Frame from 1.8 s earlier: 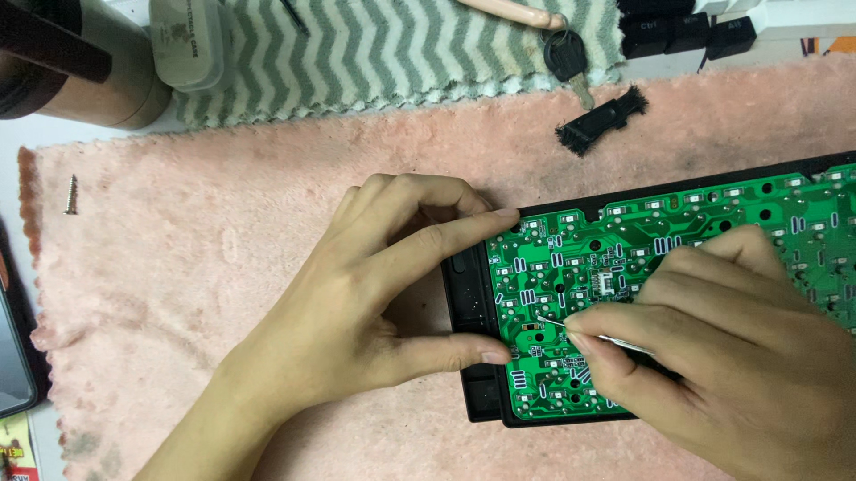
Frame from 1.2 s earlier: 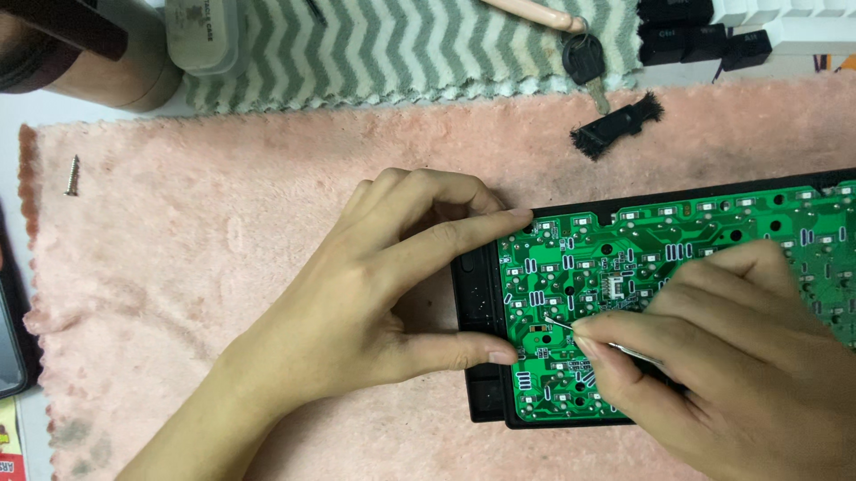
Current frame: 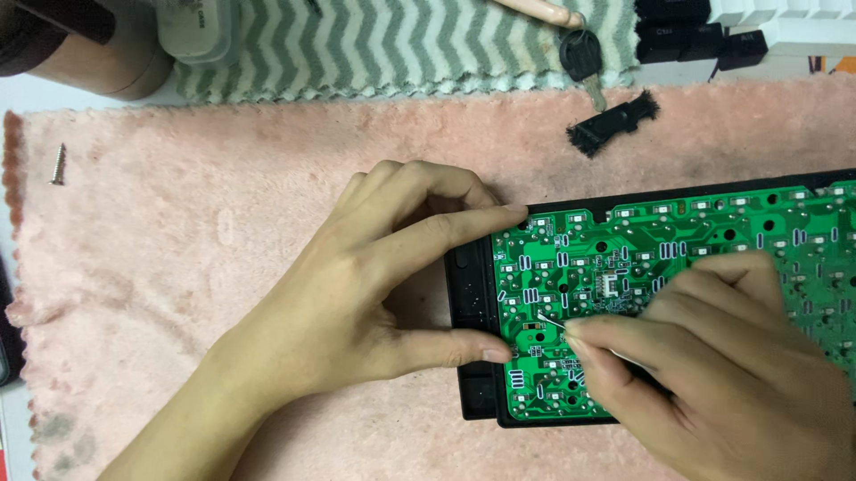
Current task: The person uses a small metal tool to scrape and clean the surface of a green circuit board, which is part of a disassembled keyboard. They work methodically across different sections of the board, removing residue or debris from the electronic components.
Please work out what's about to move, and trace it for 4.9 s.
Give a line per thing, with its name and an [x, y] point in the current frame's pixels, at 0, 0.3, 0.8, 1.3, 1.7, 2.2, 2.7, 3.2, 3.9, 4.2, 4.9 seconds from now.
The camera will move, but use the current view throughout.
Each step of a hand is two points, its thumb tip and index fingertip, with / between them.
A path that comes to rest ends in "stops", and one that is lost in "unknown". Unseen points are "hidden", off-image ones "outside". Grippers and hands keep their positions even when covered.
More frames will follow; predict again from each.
small silver precision screwdriver: [621, 357] [619, 356] [619, 355] [684, 342] [787, 257] [611, 228] [598, 238] [592, 237] [584, 238] [586, 236] [594, 231]
right hand: [579, 347]/[575, 330] [584, 343]/[576, 331] [586, 348]/[574, 327] [621, 338]/[608, 292] [714, 279]/[700, 263] [578, 257]/[589, 227] [564, 261]/[580, 242] [551, 261]/[572, 240] [542, 264]/[559, 249] [541, 263]/[558, 246] [552, 260]/[572, 235]

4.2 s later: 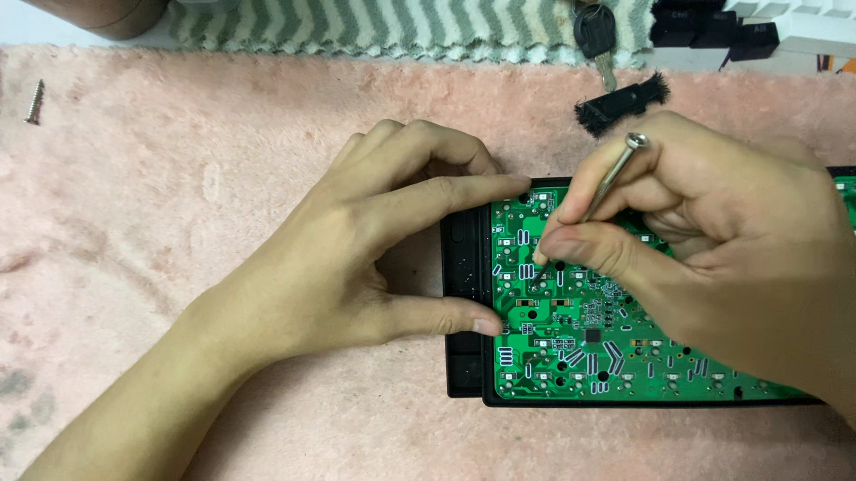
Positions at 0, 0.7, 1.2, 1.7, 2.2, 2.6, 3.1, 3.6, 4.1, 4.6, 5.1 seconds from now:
small silver precision screwdriver: [590, 210] [598, 206] [594, 213] [619, 199] [626, 177] [621, 194] [591, 253] [614, 222] [652, 257] [680, 325] [671, 372]
left hand: [500, 332]/[526, 186] [498, 334]/[525, 185] [497, 337]/[525, 185] [511, 344]/[530, 180] [527, 303]/[547, 161] [467, 302]/[509, 160] [455, 339]/[457, 292] [449, 309]/[449, 302] [484, 357]/[497, 284] [508, 358]/[510, 336] [524, 322]/[517, 304]
right hand: [542, 237]/[561, 219] [552, 234]/[575, 209] [543, 237]/[564, 212] [582, 231]/[603, 201] [594, 208]/[602, 176] [581, 229]/[597, 201] [535, 285]/[536, 268] [580, 248]/[581, 235] [637, 281]/[652, 251] [630, 343]/[642, 302] [598, 382]/[601, 351]

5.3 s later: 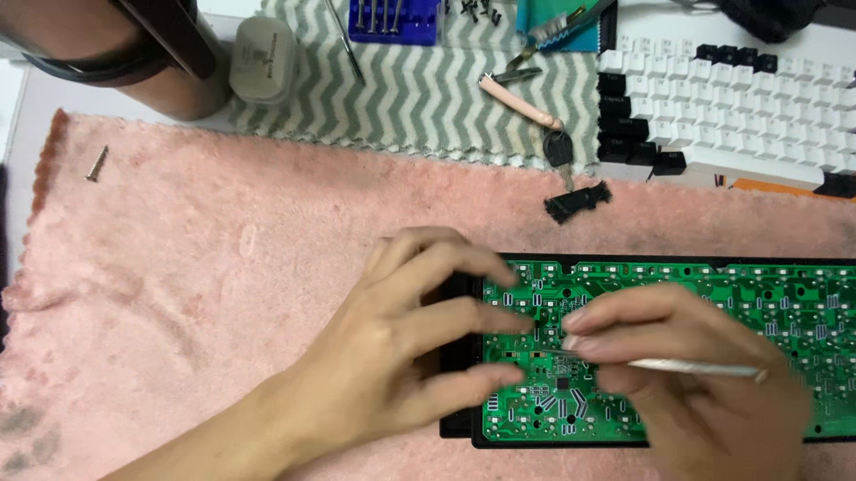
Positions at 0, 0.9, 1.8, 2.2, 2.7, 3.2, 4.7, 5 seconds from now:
small silver precision screwdriver: [647, 363] [625, 337] [611, 344] [621, 334] [613, 338] stops
left hand: [520, 385]/[524, 331] [521, 404]/[528, 287] [520, 402]/[525, 308] [520, 405]/[523, 310] [519, 407]/[521, 322] stops
right hand: [601, 348]/[574, 352] [585, 330]/[581, 328] [558, 338]/[563, 327] [575, 331]/[574, 332] [569, 332]/[573, 344] [567, 335]/[568, 347] [560, 331]/[559, 322] [556, 338]/[566, 315]

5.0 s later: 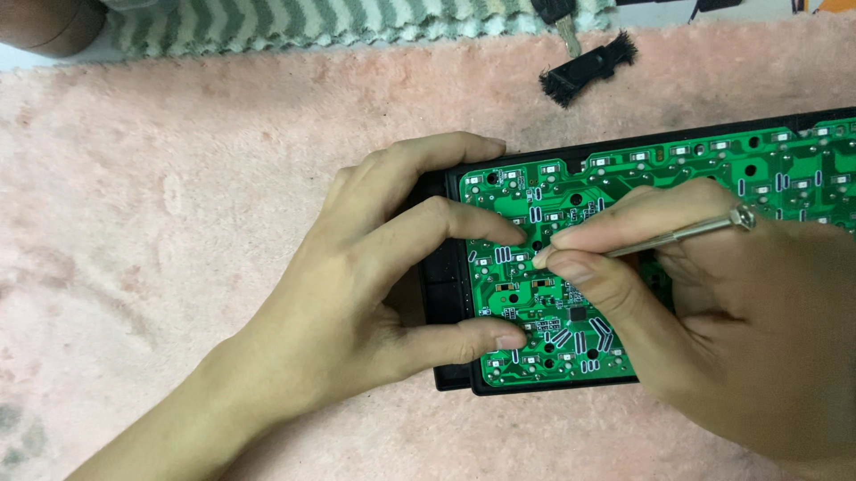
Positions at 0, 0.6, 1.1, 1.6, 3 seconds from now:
small silver precision screwdriver: [631, 249] [638, 250] [634, 240] [634, 239] outside
left hand: [521, 344]/[513, 241] [520, 345]/[515, 243] [518, 345]/[511, 240] [517, 346]/[509, 251] [524, 346]/[545, 275]
right hand: [560, 255]/[573, 224] [563, 256]/[571, 227] [566, 242]/[576, 224] [568, 245]/[574, 238] [747, 223]/[783, 208]

